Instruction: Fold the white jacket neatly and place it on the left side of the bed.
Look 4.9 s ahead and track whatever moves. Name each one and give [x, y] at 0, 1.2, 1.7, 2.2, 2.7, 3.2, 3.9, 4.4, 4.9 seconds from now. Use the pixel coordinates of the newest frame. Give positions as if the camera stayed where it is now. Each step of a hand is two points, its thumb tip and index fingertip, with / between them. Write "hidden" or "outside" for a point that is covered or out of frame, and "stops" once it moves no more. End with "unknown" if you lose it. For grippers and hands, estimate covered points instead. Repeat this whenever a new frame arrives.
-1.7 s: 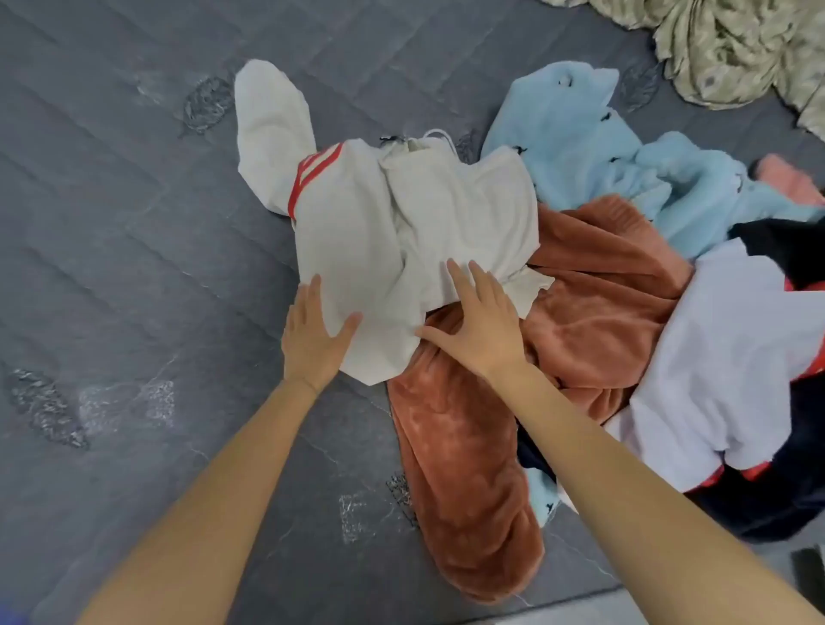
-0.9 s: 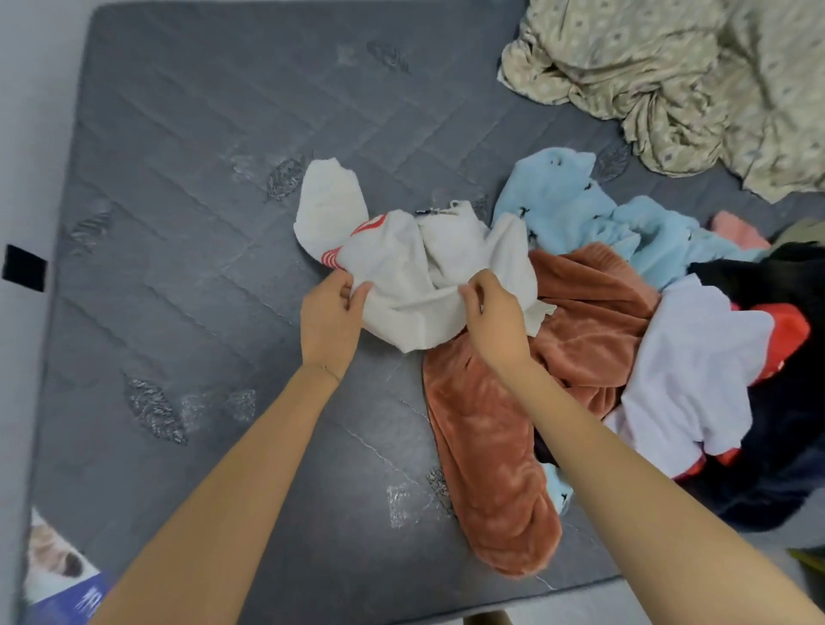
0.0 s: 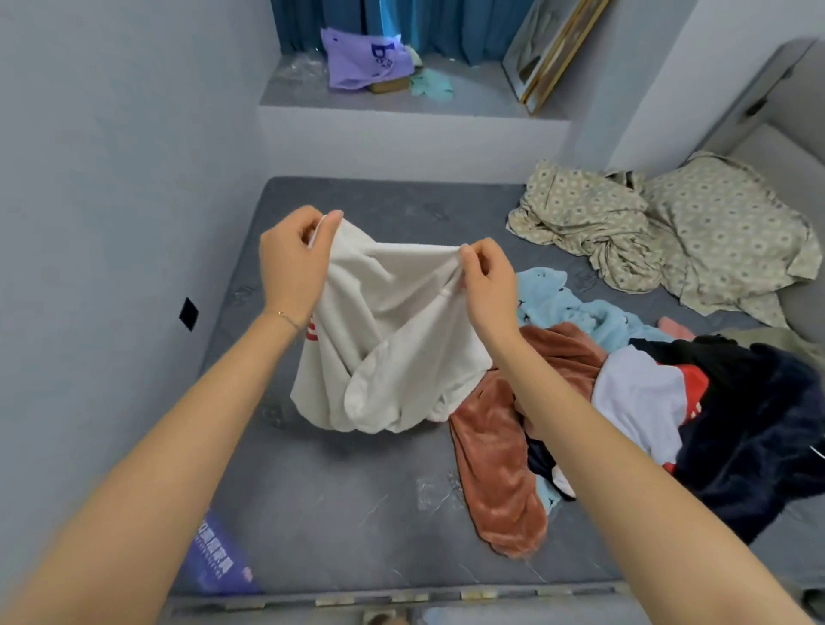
white zip jacket with red stripes: [384, 332] [339, 402] [352, 410] [351, 394] [330, 392] [302, 372] stops
left hand: [336, 214]/[315, 251] [321, 361]/[322, 373] [404, 446]/[391, 433] [372, 399]/[369, 395] [342, 339]/[339, 346] [280, 299]/[274, 317] [310, 351]/[298, 338] [301, 299]/[298, 289] [288, 293]/[286, 290]
right hand: [468, 249]/[471, 271] [389, 367]/[389, 374] [399, 412]/[427, 388] [399, 404]/[412, 385] [350, 380]/[362, 349] [331, 311]/[344, 323] [343, 277]/[356, 293] [328, 338]/[337, 333] [324, 344]/[344, 364]

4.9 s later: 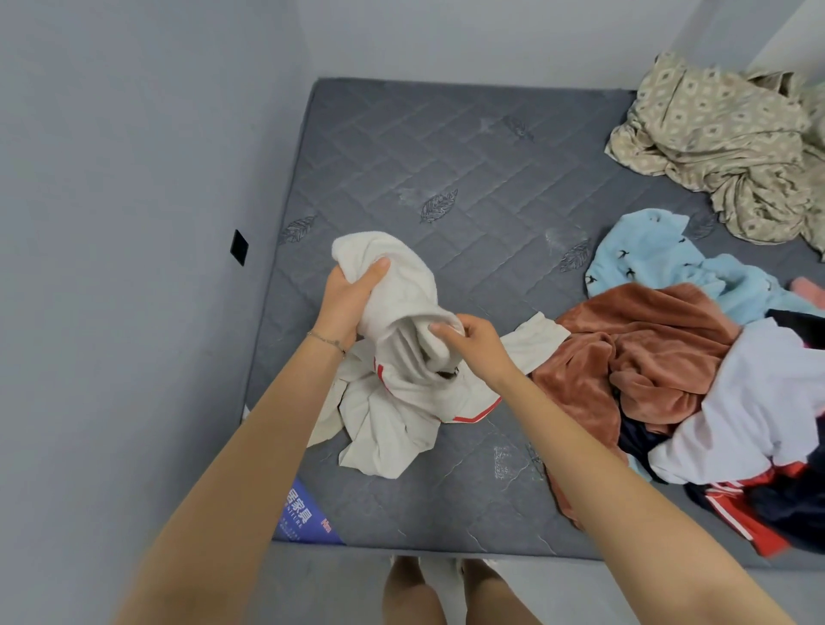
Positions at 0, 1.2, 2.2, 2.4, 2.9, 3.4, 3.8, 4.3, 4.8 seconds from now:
white zip jacket with red stripes: [402, 361] [420, 368] [393, 358] [390, 358] [498, 346] [580, 340] [608, 373] [626, 425] outside
left hand: [386, 260]/[379, 252] [416, 355]/[421, 357] [379, 227]/[373, 265] [348, 173]/[356, 206] [462, 279]/[434, 256] [540, 267]/[483, 244] [546, 301]/[532, 310] [541, 165]/[494, 227] unknown
right hand: [428, 325]/[448, 347] [453, 316]/[456, 302] [416, 292]/[428, 321] [420, 236]/[439, 269] [536, 121]/[549, 166] [739, 21]/[738, 80] [767, 99]/[787, 147] outside unknown

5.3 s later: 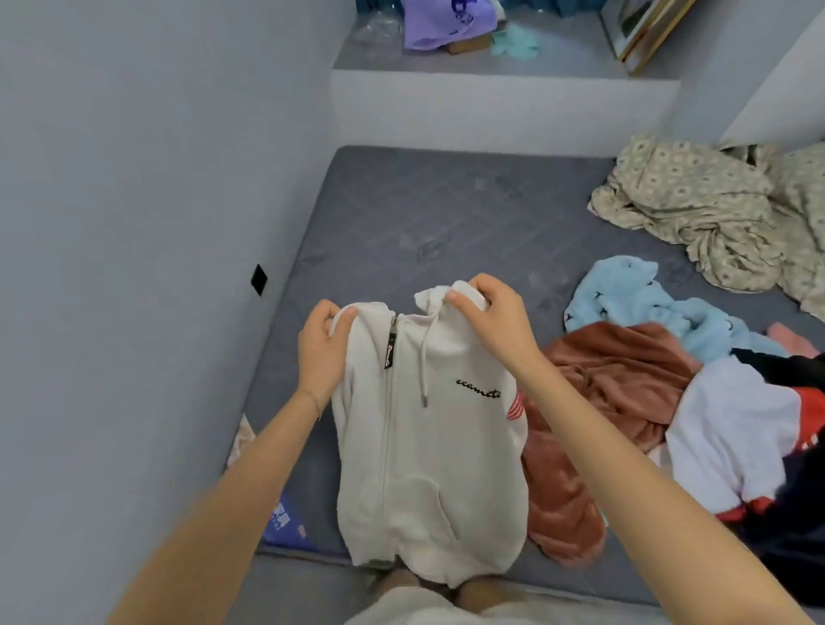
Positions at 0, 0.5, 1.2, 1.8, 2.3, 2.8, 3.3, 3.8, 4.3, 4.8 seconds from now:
white zip jacket with red stripes: [429, 438] [426, 413] [422, 411] [425, 428] [434, 410] [427, 411] [431, 406] [445, 398] [445, 400] [451, 402]
left hand: [351, 308]/[337, 331] [380, 304]/[375, 314] [442, 319]/[444, 301] [456, 331]/[453, 333] [506, 324]/[509, 321] [516, 347]/[500, 355] [512, 314]/[515, 320] [555, 319]/[553, 327] [574, 331]/[569, 337] [558, 337]/[549, 346]
right hand: [449, 293]/[471, 309] [443, 297]/[449, 306] [472, 333]/[483, 327] [499, 353]/[507, 363] [525, 347]/[533, 355] [518, 356]/[526, 352] [520, 361]/[529, 379] [567, 341]/[581, 362] [558, 372]/[569, 383] [605, 367]/[609, 379]

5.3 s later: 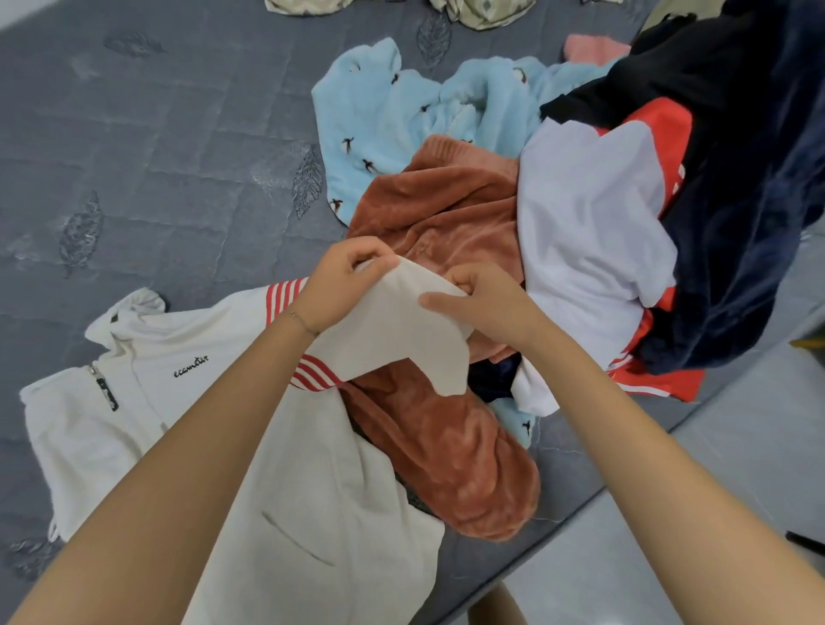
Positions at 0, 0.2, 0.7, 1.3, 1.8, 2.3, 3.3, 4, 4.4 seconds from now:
white zip jacket with red stripes: [251, 464] [251, 465] [261, 457] [246, 457] [258, 480] [258, 480] [250, 478] [234, 489] [217, 494]
left hand: [392, 259]/[396, 270] [389, 245]/[395, 255] [396, 231]/[402, 236] [352, 276]/[347, 263] [137, 451]/[120, 422] [31, 534]/[1, 513] [50, 561]/[52, 569] [17, 562]/[20, 575] outside/[29, 579]
right hand: [421, 297]/[450, 312] [445, 279]/[480, 297] [530, 229]/[538, 240] [398, 266]/[408, 244] [188, 430]/[210, 364] [86, 502]/[69, 440] [52, 531]/[58, 503] [1, 555]/[47, 524] outside

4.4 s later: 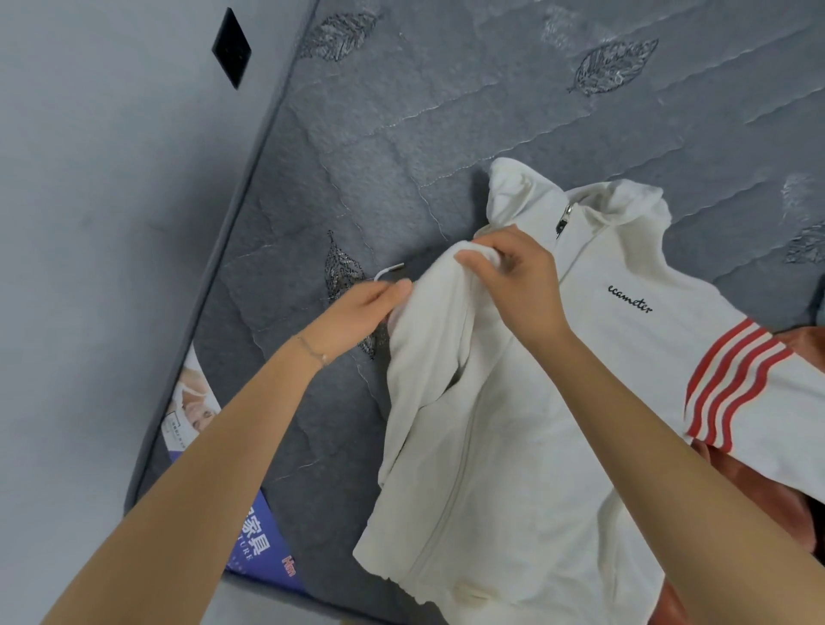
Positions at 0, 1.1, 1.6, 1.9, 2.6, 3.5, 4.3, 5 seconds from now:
white zip jacket with red stripes: [541, 412] [533, 408] [535, 407] [542, 405] [527, 406] [503, 406] [508, 408] [530, 406]
left hand: [417, 282]/[392, 322] [350, 315]/[338, 336] [372, 364]/[354, 347] [368, 377]/[359, 360] [319, 308]/[310, 312] [221, 300]/[213, 335] [196, 279]/[210, 279] [329, 350]/[320, 306]
right hand: [460, 251]/[466, 257] [433, 334]/[455, 337] [426, 343]/[426, 315] [426, 341]/[435, 331] [397, 217]/[407, 219] [274, 278]/[283, 275] [308, 270]/[312, 256] [389, 362]/[412, 311]

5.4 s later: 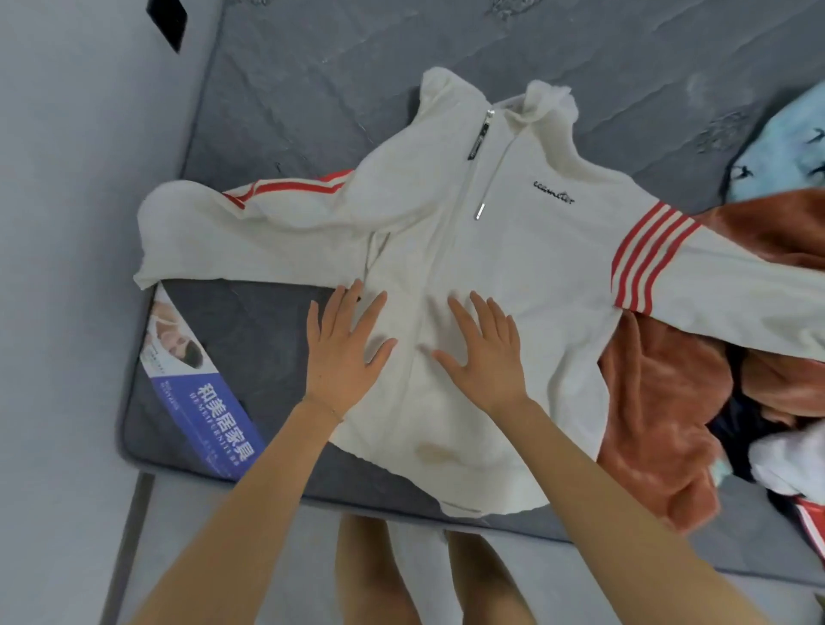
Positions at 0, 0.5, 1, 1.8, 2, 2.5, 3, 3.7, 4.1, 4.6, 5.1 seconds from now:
white zip jacket with red stripes: [477, 303] [477, 303] [487, 295] [498, 300] [502, 309] [509, 332] [498, 328] [490, 316] [493, 336] [483, 332] [483, 329]
left hand: [391, 336]/[377, 296] [395, 408]/[367, 368] [358, 398]/[364, 405] [365, 437]/[370, 446] [376, 441]/[373, 453] [364, 441]/[343, 459] [349, 489]/[350, 505] [373, 482]/[362, 485] [289, 489]/[282, 486] [320, 489]/[303, 476] [332, 477]/[334, 469]
right hand: [435, 346]/[453, 301] [490, 434]/[529, 394] [523, 443]/[525, 448] [556, 476]/[588, 466] [579, 481]/[586, 493] [641, 463]/[649, 468] [607, 507]/[614, 504] [548, 479]/[573, 485] [667, 510]/[656, 508] [608, 507]/[603, 509] [596, 498]/[602, 507]

